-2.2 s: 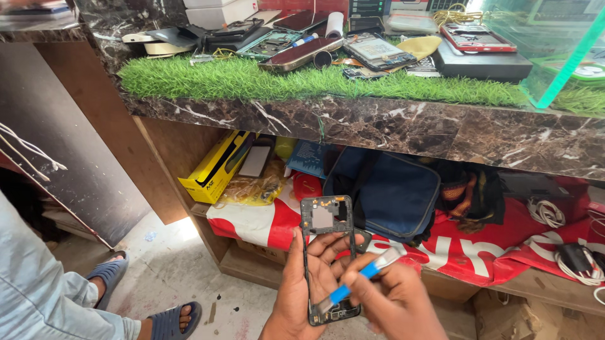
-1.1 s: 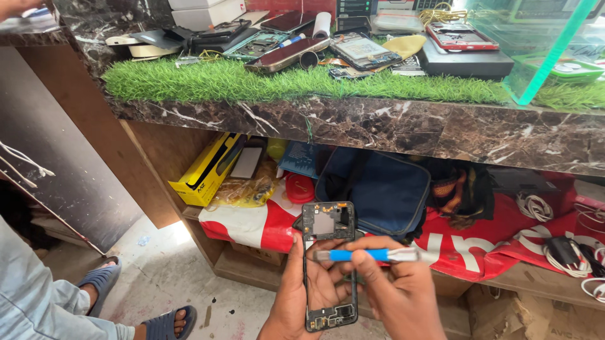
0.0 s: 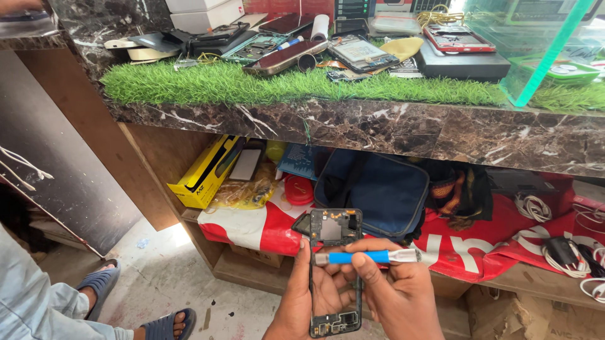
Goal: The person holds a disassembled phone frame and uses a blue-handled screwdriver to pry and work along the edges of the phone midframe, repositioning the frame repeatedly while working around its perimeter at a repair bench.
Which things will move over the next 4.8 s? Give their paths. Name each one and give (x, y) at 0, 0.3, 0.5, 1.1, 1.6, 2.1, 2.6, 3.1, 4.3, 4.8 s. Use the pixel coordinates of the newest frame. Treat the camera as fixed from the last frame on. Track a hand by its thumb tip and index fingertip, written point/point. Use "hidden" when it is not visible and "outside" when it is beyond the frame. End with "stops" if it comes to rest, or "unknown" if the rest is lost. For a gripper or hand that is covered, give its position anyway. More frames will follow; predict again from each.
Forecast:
black phone midframe: (336, 273) (338, 273) (337, 273) (335, 273) (313, 256) (307, 252) (304, 250) (298, 248) (296, 250) (308, 259)
blue-handled pry tool: (367, 257) (369, 254) (369, 257) (372, 256) (368, 270) (382, 257) (384, 256) (388, 252) (394, 247) (399, 251)
left hand: (299, 239)/(349, 246) (302, 244)/(352, 245) (300, 242)/(352, 246) (301, 242)/(346, 240) (272, 232)/(322, 227) (266, 233)/(315, 222) (263, 233)/(309, 222) (254, 235)/(302, 220) (249, 235)/(297, 219) unknown
right hand: (361, 260)/(353, 251) (364, 256)/(358, 249) (363, 258)/(355, 252) (365, 254)/(358, 251) (358, 265)/(355, 272) (377, 252)/(371, 256) (377, 249)/(371, 257) (388, 243)/(380, 254) (407, 233)/(396, 244) (406, 233)/(392, 242)

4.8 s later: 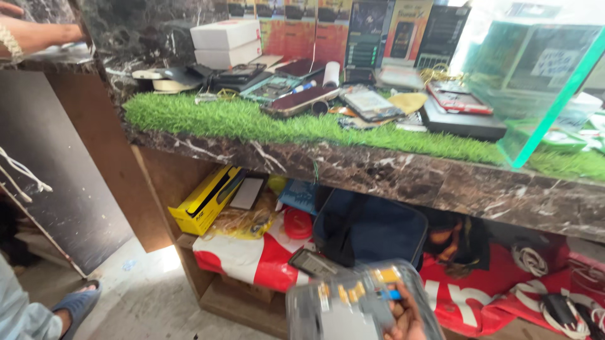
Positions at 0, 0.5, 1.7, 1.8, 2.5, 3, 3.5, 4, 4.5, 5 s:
black phone midframe: (305, 298) (318, 310) (268, 280) (268, 280) (270, 281) (276, 281) (277, 281) (277, 280) (279, 280) (286, 283)
blue-handled pry tool: (395, 295) (402, 288) outside outside outside outside outside outside outside outside
right hand: (403, 277)/(388, 284) (414, 278)/(401, 287) (353, 338)/(354, 321) (352, 338)/(353, 321) outside/(348, 334) outside outside outside outside outside

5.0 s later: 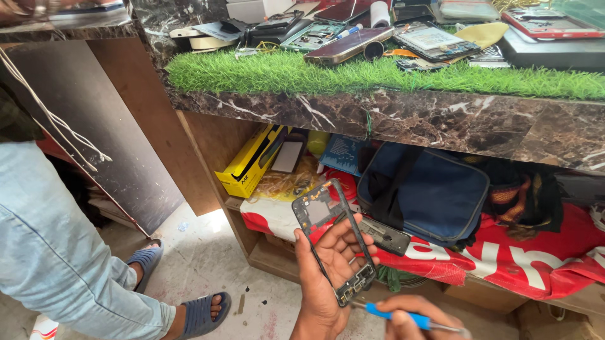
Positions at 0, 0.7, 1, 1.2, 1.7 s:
blue-handled pry tool: (403, 318) (384, 322) (388, 321) (397, 309) (415, 306)
right hand: (395, 310)/(388, 306) (378, 316)/(372, 309) (383, 316)/(376, 308) (395, 304)/(383, 295) (411, 297)/(398, 294)

